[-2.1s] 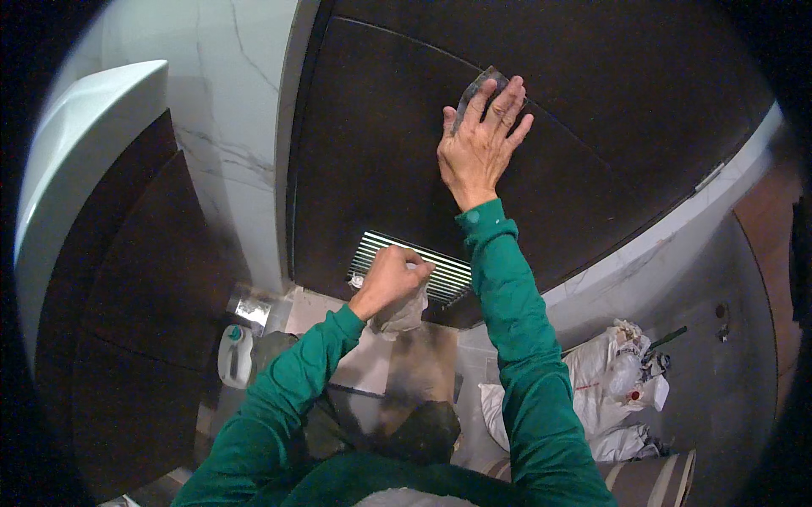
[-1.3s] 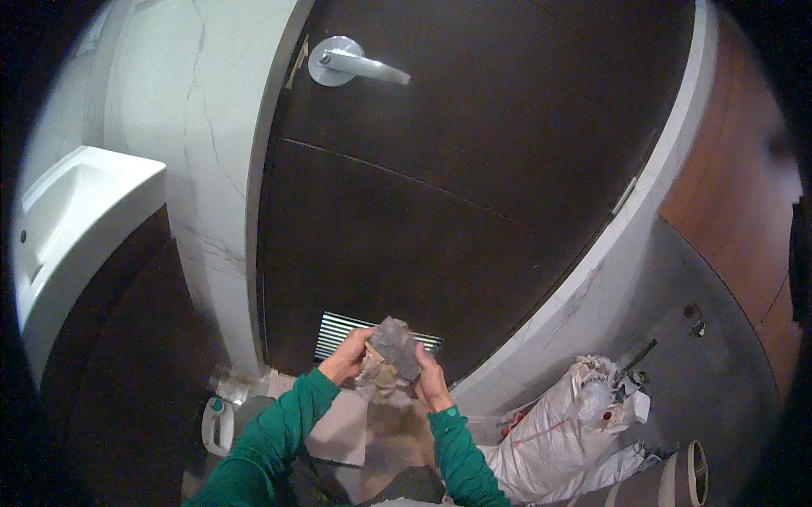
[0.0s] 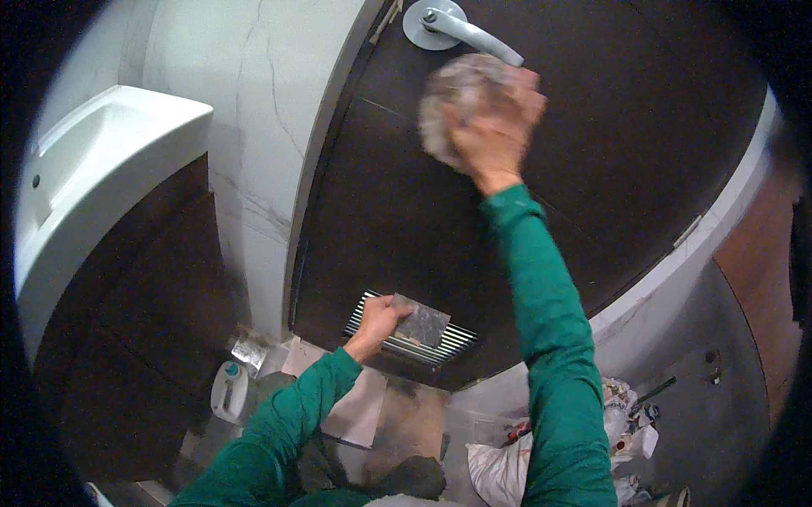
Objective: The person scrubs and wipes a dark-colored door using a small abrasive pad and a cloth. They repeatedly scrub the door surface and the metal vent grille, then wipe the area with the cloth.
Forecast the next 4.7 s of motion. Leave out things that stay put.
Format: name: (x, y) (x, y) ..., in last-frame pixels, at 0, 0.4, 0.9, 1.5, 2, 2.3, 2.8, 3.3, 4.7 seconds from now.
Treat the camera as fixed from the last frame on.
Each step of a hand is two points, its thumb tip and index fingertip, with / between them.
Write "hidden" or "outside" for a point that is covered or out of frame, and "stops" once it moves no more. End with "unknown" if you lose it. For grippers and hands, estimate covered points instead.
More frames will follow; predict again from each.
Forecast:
gray abrasive sanding pad: (419, 321) (422, 327) (419, 329) (415, 331) (422, 324) (419, 324) (386, 300) (332, 218) outside
crumpled off-white cloth: (471, 110) (550, 150) (555, 113) (592, 121) outside outside (679, 78) (595, 141) (591, 135)
left hand: (410, 306)/(412, 307) (414, 313)/(416, 313) (410, 315)/(411, 315) (406, 316)/(407, 316) (414, 314)/(414, 315) (411, 312)/(412, 312) (380, 296)/(381, 290) (331, 201)/(342, 191) outside
right hand: (444, 105)/(481, 70) (520, 160)/(531, 115) (527, 112)/(544, 74) (570, 117)/(579, 82) outside outside (655, 52)/(668, 40) (557, 150)/(565, 118) (545, 141)/(556, 112)

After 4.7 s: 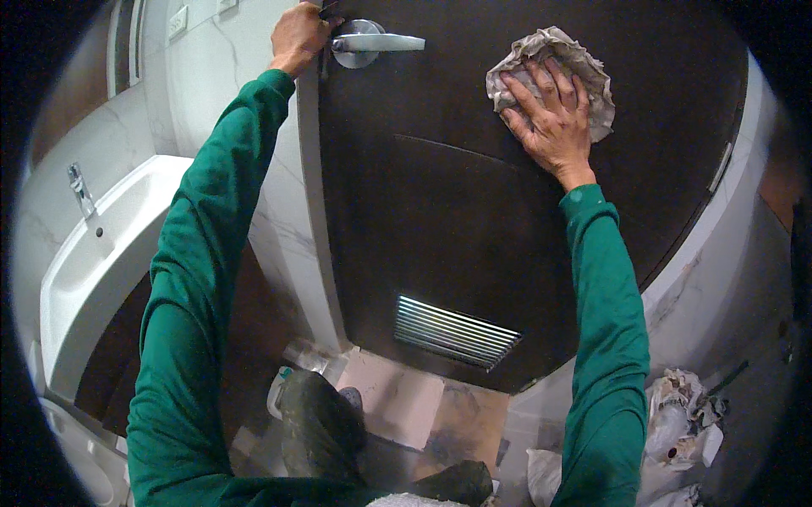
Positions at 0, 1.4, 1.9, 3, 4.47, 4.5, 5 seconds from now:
gray abrasive sanding pad: (325, 10) (333, 16) (302, 34) (374, 305) (392, 331) (393, 332) (404, 336)
crumpled off-white cloth: (552, 86) (551, 87) (551, 90) (451, 56) (705, 75) (710, 67) (646, 225)
left hand: (338, 20)/(320, 22) (331, 15)/(320, 24) (318, 37)/(303, 44) (384, 301)/(380, 301) (402, 328)/(397, 329) (402, 327)/(397, 328) (414, 333)/(408, 333)
right hand: (507, 110)/(504, 76) (507, 110)/(506, 77) (508, 112)/(508, 81) (435, 104)/(413, 79) (673, 55)/(688, 46) (680, 32)/(694, 28) (622, 209)/(650, 193)

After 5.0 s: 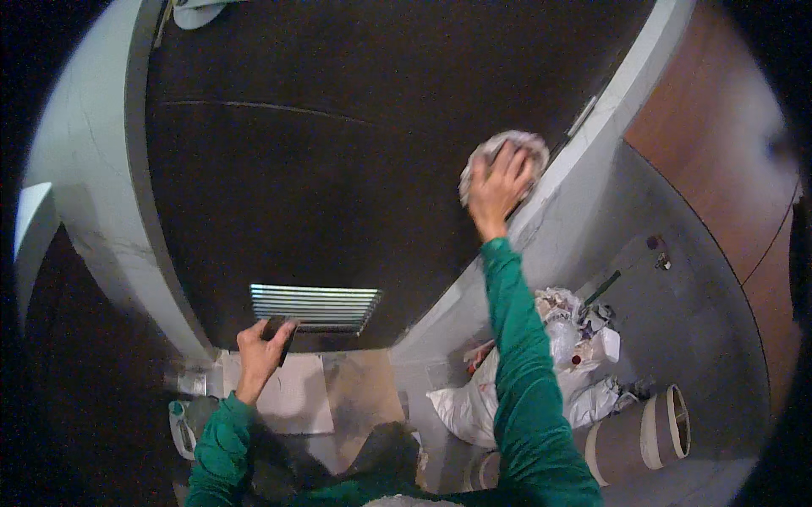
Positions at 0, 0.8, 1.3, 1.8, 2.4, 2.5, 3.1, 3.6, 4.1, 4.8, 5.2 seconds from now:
gray abrasive sanding pad: (279, 331) (288, 334) (282, 332) (277, 329) (303, 333) (302, 337) (288, 332) (288, 333) (282, 333) (284, 329) (284, 324)
crumpled off-white cloth: (502, 171) (539, 125) (472, 223) (464, 220) (373, 139) (399, 138) (506, 136) (491, 146) (485, 184) (489, 221) (437, 71)
left hand: (289, 324)/(282, 326) (295, 327)/(288, 332) (289, 322)/(284, 322) (286, 322)/(282, 322) (312, 326)/(306, 323) (309, 330)/(302, 327) (297, 326)/(293, 325) (297, 326)/(291, 326) (290, 325)/(286, 325) (293, 322)/(289, 324) (292, 317)/(286, 316)
right hand: (477, 158)/(506, 142) (528, 104)/(539, 87) (454, 208)/(483, 202) (444, 209)/(478, 200) (329, 167)/(342, 132) (355, 162)/(372, 126) (474, 118)/(510, 103) (480, 111)/(512, 102) (473, 168)/(504, 157) (492, 204)/(503, 198) (400, 75)/(403, 46)

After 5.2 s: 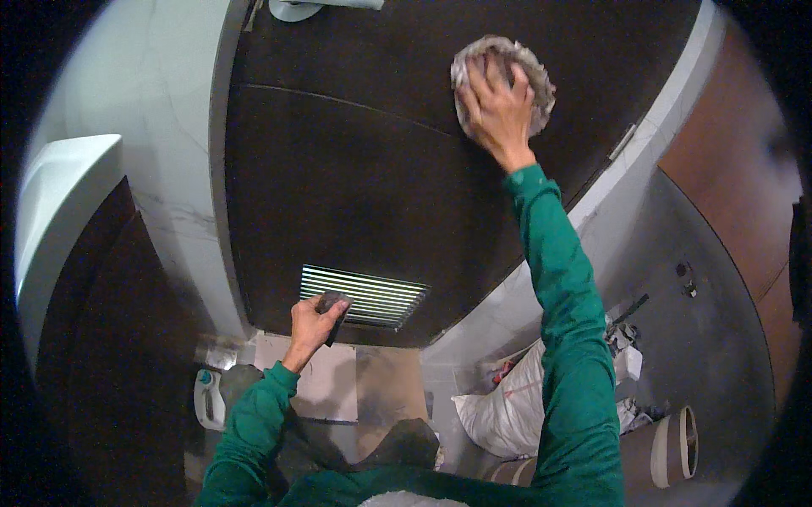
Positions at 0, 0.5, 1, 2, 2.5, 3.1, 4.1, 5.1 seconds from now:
gray abrasive sanding pad: (334, 307) (331, 304) (340, 299) (363, 327) hidden hidden hidden (359, 366)
crumpled off-white cloth: (502, 89) (452, 75) (347, 152) (297, 188) (284, 272) (280, 334) (374, 346) (314, 331)
left hand: (343, 301)/(336, 300) (341, 299)/(332, 301) (350, 300)/(337, 304) (354, 340)/(351, 338) (348, 381)/(344, 379) (347, 374)/(342, 375) (355, 370)/(343, 366) (359, 371)/(344, 364)
right hand: (469, 89)/(474, 63) (407, 91)/(411, 60) (327, 191)/(308, 173) (295, 216)/(273, 203) (285, 296)/(264, 282) (277, 346)/(266, 339) (375, 336)/(375, 331) (318, 326)/(315, 324)

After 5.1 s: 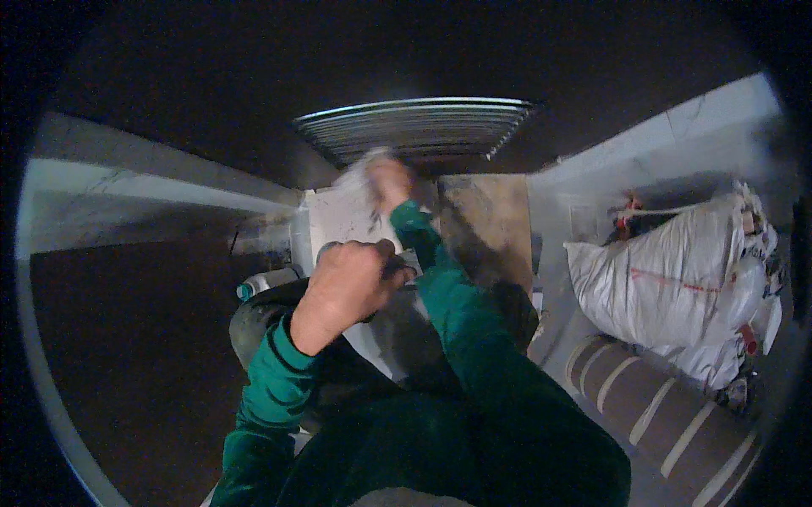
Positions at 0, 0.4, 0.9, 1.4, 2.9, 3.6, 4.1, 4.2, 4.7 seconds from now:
gray abrasive sanding pad: (405, 264) (386, 270) (388, 266) (395, 262) (397, 237) (401, 228) (391, 223) (395, 228) (392, 232)
crumpled off-white cloth: (368, 176) (449, 194) (455, 170) (475, 238) (463, 263) (457, 175) (473, 210) (485, 218) (521, 96)
left hand: (404, 275)/(382, 262) (392, 278)/(371, 262) (391, 276)/(375, 265) (402, 273)/(376, 264) (393, 243)/(388, 233) (413, 234)/(408, 229) (414, 229)/(404, 224) (418, 234)/(407, 230) (417, 237)/(404, 233)
right hand: (372, 168)/(369, 166) (463, 175)/(467, 172) (485, 154)/(480, 167) (498, 214)/(494, 207) (463, 238)/(469, 240) (476, 154)/(481, 161) (497, 183)/(490, 181) (510, 197)/(501, 192) (554, 102)/(561, 107)

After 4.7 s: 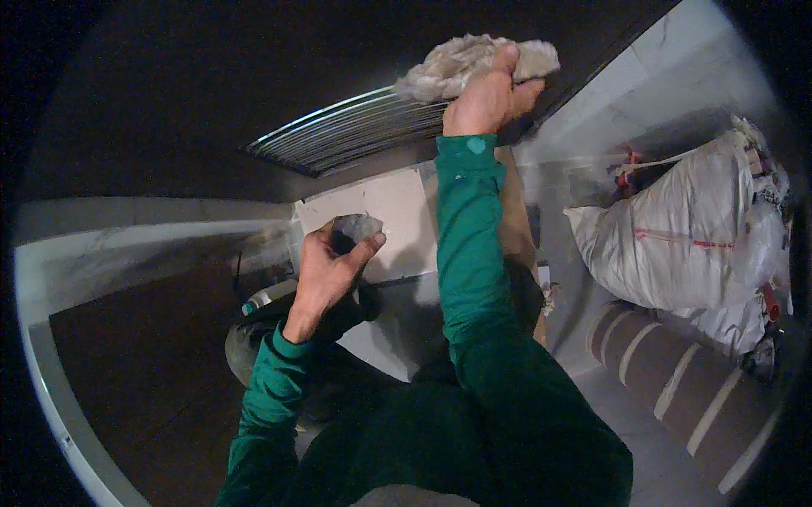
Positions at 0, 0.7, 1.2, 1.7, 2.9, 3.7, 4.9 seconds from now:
gray abrasive sanding pad: (355, 233) (354, 226) (366, 223) (352, 206) (413, 245) (455, 183) (453, 144)
crumpled off-white cloth: (472, 66) outside hidden (487, 178) (399, 234) (392, 247) (392, 252)
left hand: (378, 234)/(370, 232) (378, 232)/(367, 228) (390, 228)/(378, 219) (361, 204)/(358, 193) (404, 225)/(406, 239) (390, 248)/(392, 247) (401, 253)/(389, 248)
right hand: (505, 64)/(520, 68) outside unknown

